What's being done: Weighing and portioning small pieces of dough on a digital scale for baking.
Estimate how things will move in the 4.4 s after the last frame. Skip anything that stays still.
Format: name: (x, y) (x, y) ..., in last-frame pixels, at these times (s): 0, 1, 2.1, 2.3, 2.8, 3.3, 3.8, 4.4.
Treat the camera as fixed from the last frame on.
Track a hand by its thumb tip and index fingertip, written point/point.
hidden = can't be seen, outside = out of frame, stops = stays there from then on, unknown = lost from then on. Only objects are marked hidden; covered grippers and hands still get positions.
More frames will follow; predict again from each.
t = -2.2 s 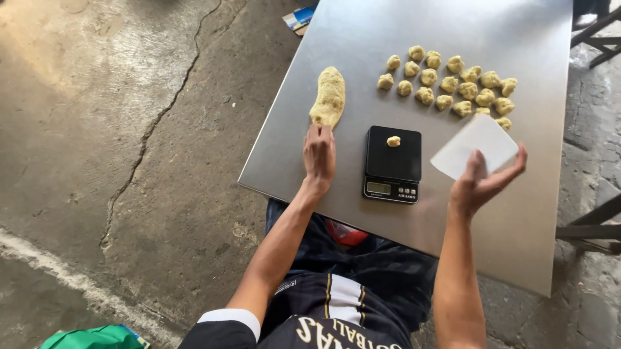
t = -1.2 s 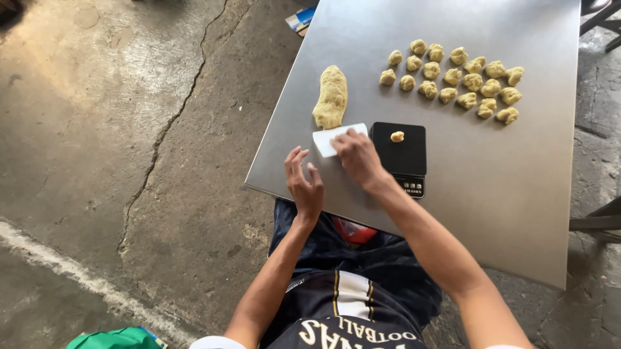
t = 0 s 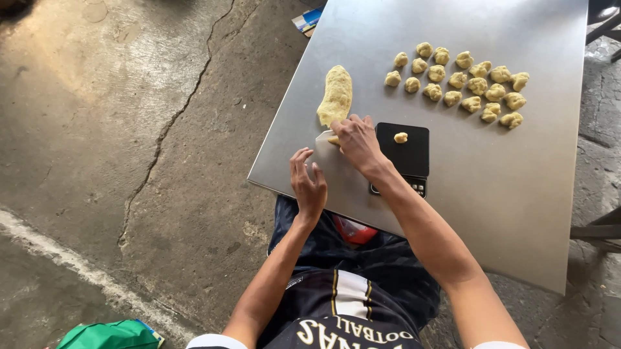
white plastic dough scraper: (330, 142) (503, 150) (493, 153) (491, 154) (488, 154) (493, 152) (492, 152) (488, 150)
small yellow dough piece: (334, 141) (339, 140) (390, 130) hidden hidden hidden hidden hidden
left hand: (312, 165)/(313, 151) (342, 144)/(339, 143) (401, 131)/(404, 122) (409, 139)/(420, 129) (422, 160)/(430, 125) (348, 166)/(349, 134) (354, 170)/(352, 146) (402, 144)/(403, 132)
right hand: (345, 142)/(336, 135) (509, 152)/(517, 149) (499, 158)/(506, 155) (498, 159)/(505, 154) (496, 160)/(501, 155) stops

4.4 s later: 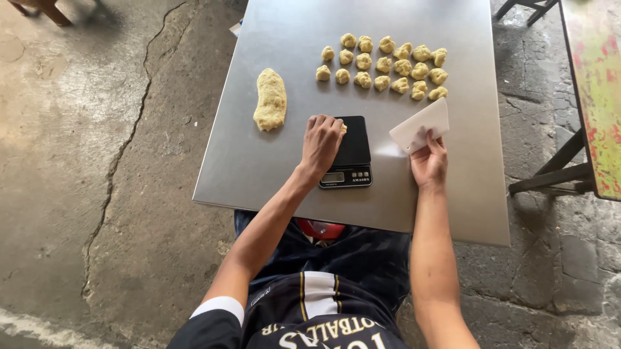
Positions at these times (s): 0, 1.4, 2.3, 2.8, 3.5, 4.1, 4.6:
small yellow dough ball: (342, 128) (331, 119) (343, 117) (340, 114) (344, 116) (344, 133) (344, 133)
left hand: (343, 134)/(340, 123) (330, 112)/(332, 114) (345, 111)/(357, 110) (353, 116)/(362, 105) (354, 111)/(364, 91) (354, 111)/(357, 101) (286, 147)/(282, 175)

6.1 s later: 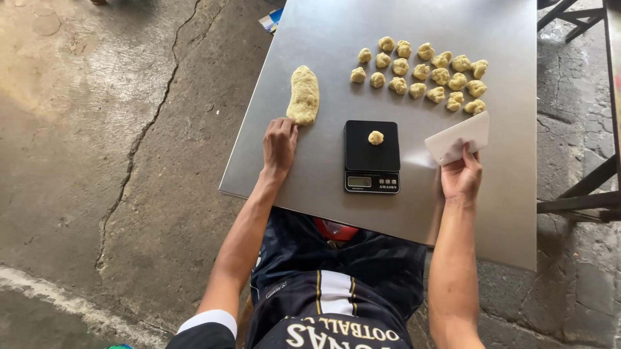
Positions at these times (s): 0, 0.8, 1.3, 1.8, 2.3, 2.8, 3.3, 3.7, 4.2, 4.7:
white plastic dough scraper: (458, 139) (290, 113) (300, 139) (290, 117) (298, 126) (311, 114) (454, 126) (448, 131) stops
small yellow dough piece: hidden hidden hidden (289, 134) (294, 139) (295, 149) (304, 155) (351, 137) hidden hidden
left hand: (294, 126)/(295, 124) (290, 138)/(290, 133) (260, 151)/(261, 134) (263, 150)/(267, 134) (265, 149)/(270, 136) (289, 144)/(285, 130) (297, 156)/(301, 147) (353, 134)/(351, 129) (383, 142)/(383, 129) (320, 133)/(317, 116)
right hand: (467, 143)/(471, 135) (294, 113)/(286, 104) (293, 145)/(292, 150) (298, 119)/(294, 118) (306, 117)/(305, 121) (319, 117)/(317, 113) (458, 125)/(464, 127) (452, 130)/(456, 133) stops

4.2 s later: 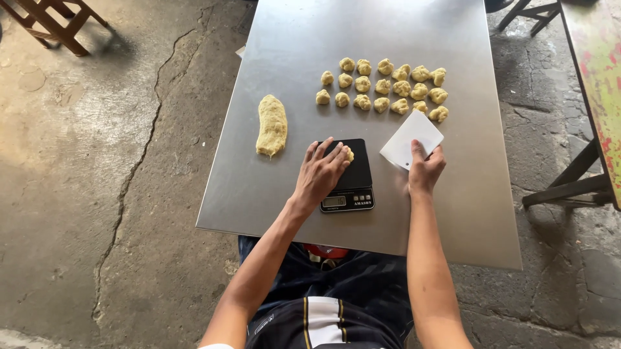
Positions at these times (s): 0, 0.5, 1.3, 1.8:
left hand: (349, 160)/(348, 148) (285, 161)/(280, 145) (291, 178)/(289, 166) (290, 179)/(288, 166)

